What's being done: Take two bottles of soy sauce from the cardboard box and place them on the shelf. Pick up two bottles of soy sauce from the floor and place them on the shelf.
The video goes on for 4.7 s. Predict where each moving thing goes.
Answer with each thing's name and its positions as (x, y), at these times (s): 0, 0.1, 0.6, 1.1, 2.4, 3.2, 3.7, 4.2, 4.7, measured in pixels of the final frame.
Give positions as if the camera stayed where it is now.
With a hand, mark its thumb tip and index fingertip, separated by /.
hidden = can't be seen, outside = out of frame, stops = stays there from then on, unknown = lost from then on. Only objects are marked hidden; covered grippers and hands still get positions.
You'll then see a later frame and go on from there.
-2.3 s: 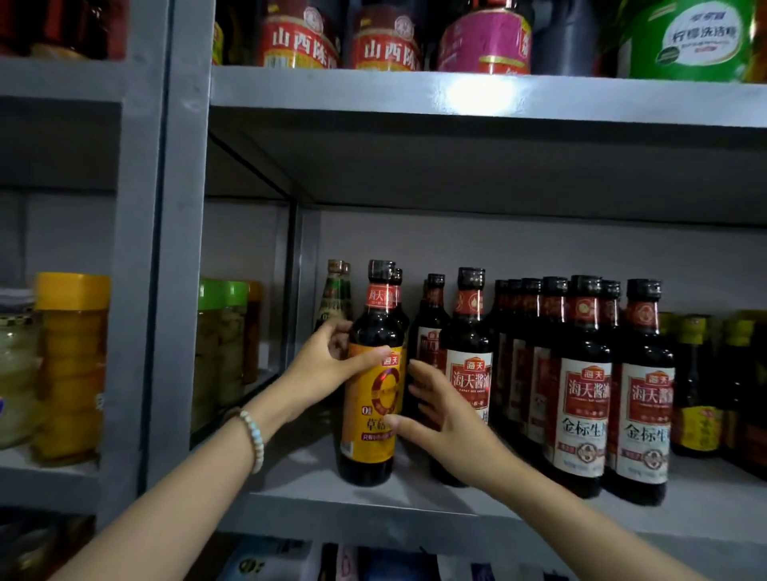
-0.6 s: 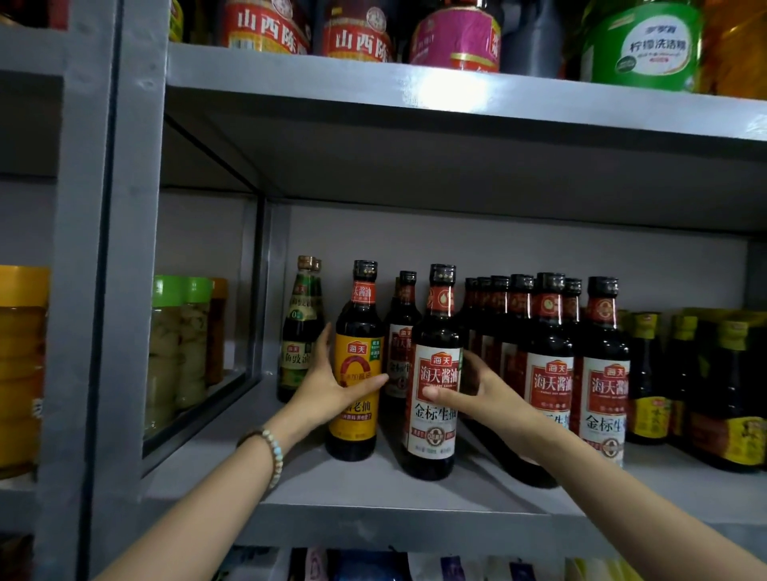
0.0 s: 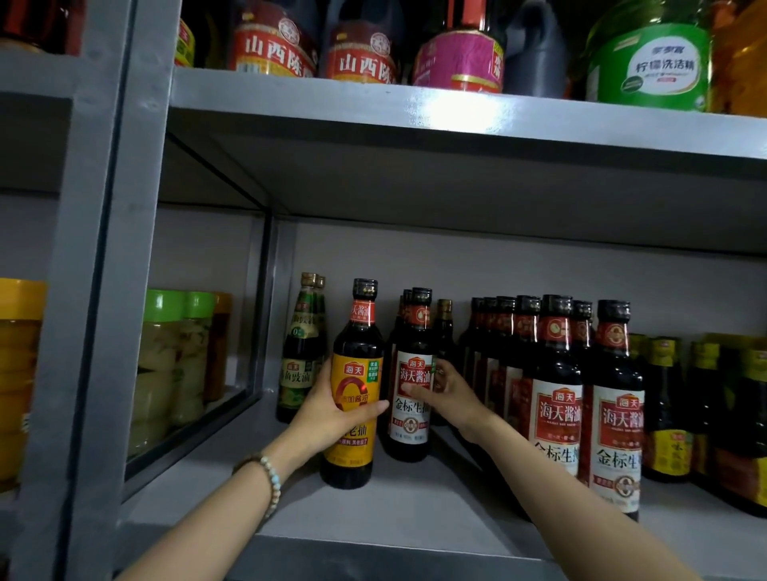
left hand: (389, 404)/(353, 350) (388, 403)/(353, 352) (387, 402)/(352, 353) (387, 403)/(350, 354) outside unknown
right hand: (404, 392)/(420, 362) (403, 391)/(419, 361) (401, 388)/(414, 360) (397, 389)/(413, 363) outside outside outside outside outside

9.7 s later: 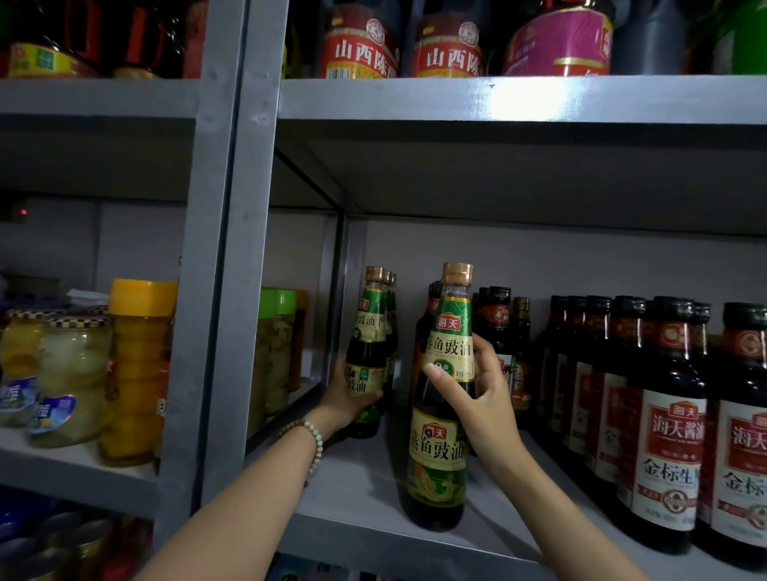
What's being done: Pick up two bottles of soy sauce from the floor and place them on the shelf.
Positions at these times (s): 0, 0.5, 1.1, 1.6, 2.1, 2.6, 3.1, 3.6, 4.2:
green-label gold-cap soy sauce bottle: (442, 405) (444, 405) (439, 402) (360, 380) (362, 369) (364, 367) stops
left hand: (383, 395)/(356, 353) (382, 398)/(357, 357) (432, 416)/(419, 375) (361, 379)/(342, 352) (364, 367)/(351, 345) (364, 365)/(348, 344) (346, 363)/(324, 341) (326, 515)/(333, 443) outside
right hand: (426, 371)/(451, 332) (429, 377)/(450, 333) (427, 445)/(448, 386) (344, 413)/(372, 363) (348, 397)/(373, 365) (350, 396)/(376, 364) (374, 401)/(391, 363) (422, 560)/(459, 459) outside

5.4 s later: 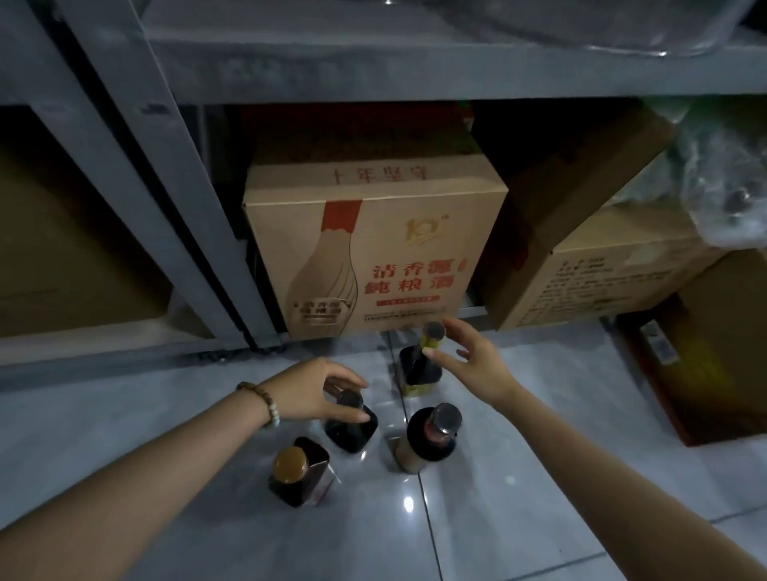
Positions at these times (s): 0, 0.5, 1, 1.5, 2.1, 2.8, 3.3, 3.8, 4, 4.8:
small yellow-cap soy sauce bottle: (421, 363) (420, 371) outside hidden hidden hidden hidden hidden hidden hidden
left hand: (370, 419)/(372, 386) (360, 411)/(360, 393) outside/(403, 5) unknown
right hand: (425, 348)/(435, 315) (416, 345)/(420, 331) outside unknown

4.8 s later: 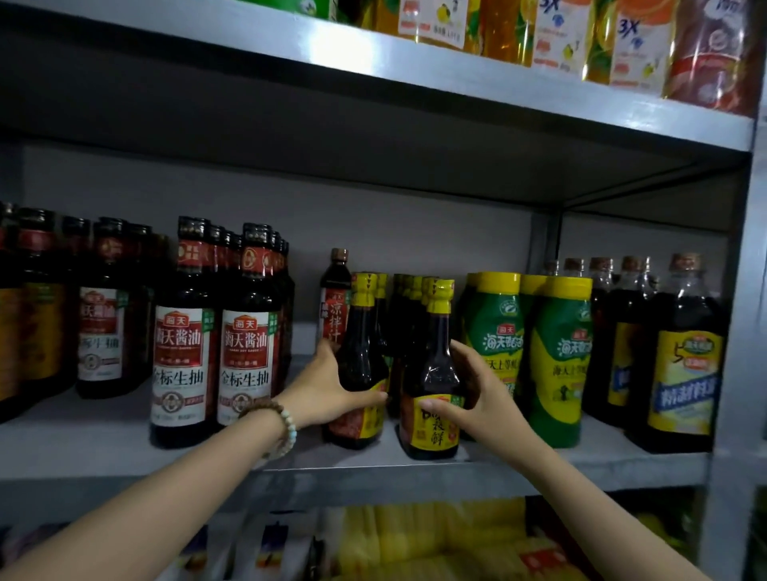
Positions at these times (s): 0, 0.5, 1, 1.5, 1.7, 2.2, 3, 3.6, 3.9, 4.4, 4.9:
small yellow-cap soy sauce bottle: (358, 371) (372, 360) (380, 357) stops
small yellow-cap soy sauce bottle: (431, 381) (437, 378) (438, 376) (438, 375) (436, 374) (440, 374) (442, 374) (445, 373) (436, 370) stops
left hand: (388, 394)/(347, 345) (380, 382)/(362, 332) (386, 378)/(368, 331) (414, 361)/(399, 311) (439, 400)/(425, 337) (440, 400)/(427, 343) (442, 399)/(427, 345) (413, 393)/(400, 347) (299, 412)/(307, 359) outside unknown
right hand: (421, 407)/(441, 340) (427, 400)/(451, 337) (427, 397)/(453, 331) (437, 398)/(460, 332) (454, 404)/(465, 340) (453, 409)/(461, 354) (455, 408)/(462, 351) (457, 398)/(475, 348) (385, 424)/(417, 355) outside/(63, 569) outside

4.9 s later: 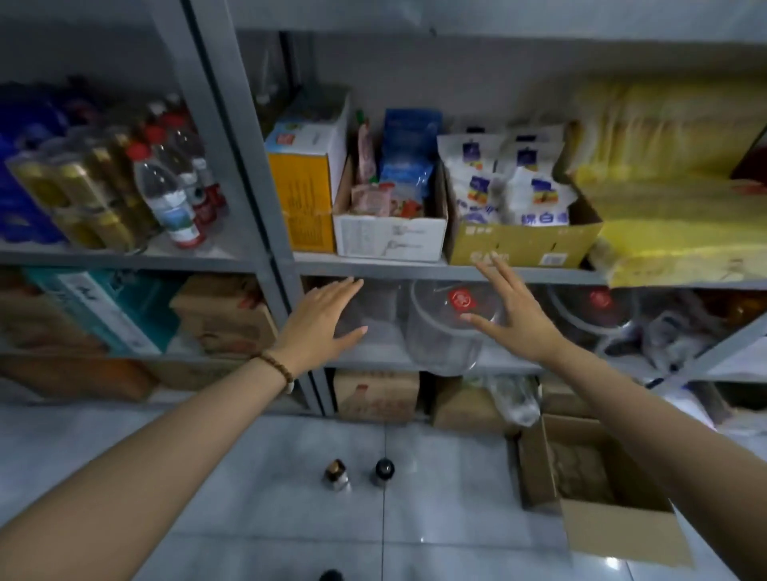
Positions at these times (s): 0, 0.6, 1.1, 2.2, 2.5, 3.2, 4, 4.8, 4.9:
square red-label sauce bottle with gold cap: (337, 476) (337, 476) (337, 476) (342, 477) (359, 443) (438, 189) outside outside outside
yellow-label dark soy sauce bottle: (383, 472) (383, 472) (383, 472) (392, 483) (417, 451) (706, 175) outside outside outside
left hand: (370, 323)/(361, 275) (320, 433)/(319, 394) (333, 483)/(326, 449) (351, 482)/(353, 464) (369, 447)/(376, 420) (489, 94)/(481, 124) outside outside outside
right hand: (463, 317)/(477, 263) (373, 454)/(399, 419) (374, 488)/(397, 462) (385, 482)/(399, 471) (411, 448)/(429, 433) (722, 114)/(716, 107) outside outside outside

